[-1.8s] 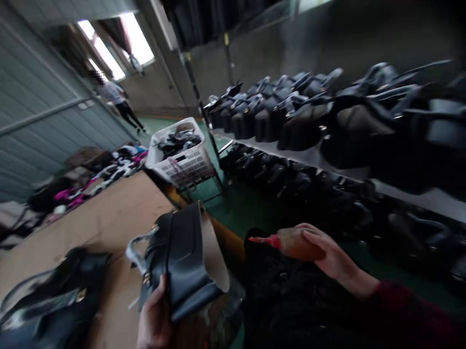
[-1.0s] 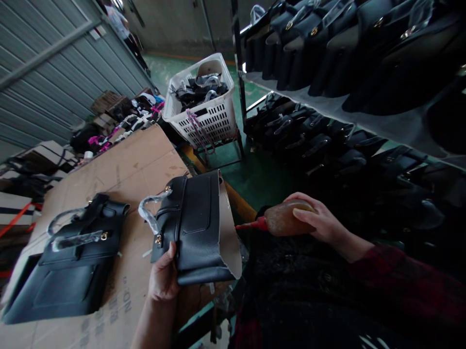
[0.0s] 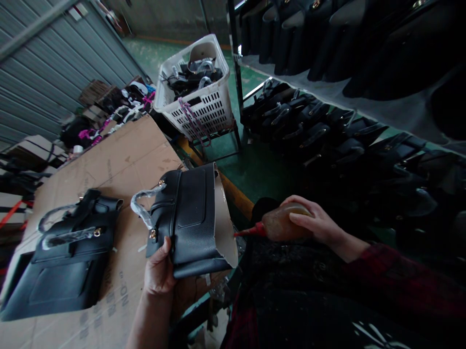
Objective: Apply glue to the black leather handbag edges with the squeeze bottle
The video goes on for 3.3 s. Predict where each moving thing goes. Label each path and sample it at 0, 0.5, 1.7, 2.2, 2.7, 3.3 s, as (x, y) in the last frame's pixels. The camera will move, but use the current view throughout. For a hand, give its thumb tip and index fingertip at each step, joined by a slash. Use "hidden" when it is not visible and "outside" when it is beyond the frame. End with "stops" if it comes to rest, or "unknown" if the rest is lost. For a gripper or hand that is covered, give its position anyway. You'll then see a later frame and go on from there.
black leather handbag with open bottom: (189, 221) (190, 221) (173, 209) (172, 205) (177, 205) (184, 205)
glue squeeze bottle with red nozzle: (282, 224) (279, 226) (275, 217) (268, 214) (275, 211) (277, 226)
left hand: (173, 241)/(172, 230) (171, 241)/(171, 230) (159, 240)/(153, 228) (162, 239)/(157, 229) unknown
right hand: (287, 215)/(283, 210) (285, 217)/(280, 212) (282, 206)/(276, 203) (272, 204)/(267, 201) (279, 201)/(274, 200) (279, 215)/(273, 214)

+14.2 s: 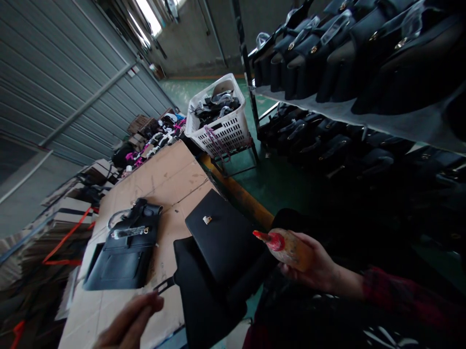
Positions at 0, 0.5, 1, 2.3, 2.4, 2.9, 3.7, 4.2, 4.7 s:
black leather handbag with open bottom: (220, 254) (216, 246) hidden (225, 230) (225, 230) (229, 227) stops
glue squeeze bottle with red nozzle: (288, 249) (284, 252) (310, 211) (295, 199) (294, 197) (300, 220) (300, 213) (306, 241) (302, 215)
left hand: (137, 291)/(145, 273) (203, 254)/(201, 246) unknown
right hand: (285, 233)/(275, 238) (288, 231)/(270, 237) (318, 204)/(314, 201) (298, 193)/(296, 192) (297, 192)/(296, 191) (303, 212)/(300, 211) (302, 205)/(299, 205) (311, 229)/(305, 230) (308, 208)/(304, 208)

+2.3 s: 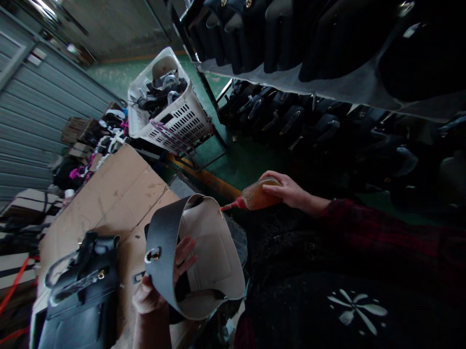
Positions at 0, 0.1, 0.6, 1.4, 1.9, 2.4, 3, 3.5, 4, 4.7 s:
black leather handbag with open bottom: (191, 257) (191, 257) (193, 255) (194, 253) (193, 250) (193, 250) (192, 247) (193, 247) (153, 259) hidden
glue squeeze bottle with red nozzle: (260, 195) (258, 193) (270, 215) (267, 208) (278, 238) (270, 210) (284, 246) (277, 229) (280, 213) (265, 207)
left hand: (142, 280)/(174, 241) (143, 280)/(176, 241) (144, 277)/(176, 242) (149, 275)/(176, 241) (150, 275)/(178, 244) (152, 275)/(179, 247) (154, 276)/(178, 246) (158, 268)/(161, 265) (100, 252)/(110, 238) unknown
right hand: (261, 189)/(261, 186) (260, 188)/(260, 184) (270, 207)/(268, 204) (267, 201)/(266, 199) (280, 226)/(276, 223) (274, 203)/(271, 200) (284, 234)/(280, 231) (280, 221)/(276, 218) (286, 200)/(277, 198) (270, 201)/(266, 195)

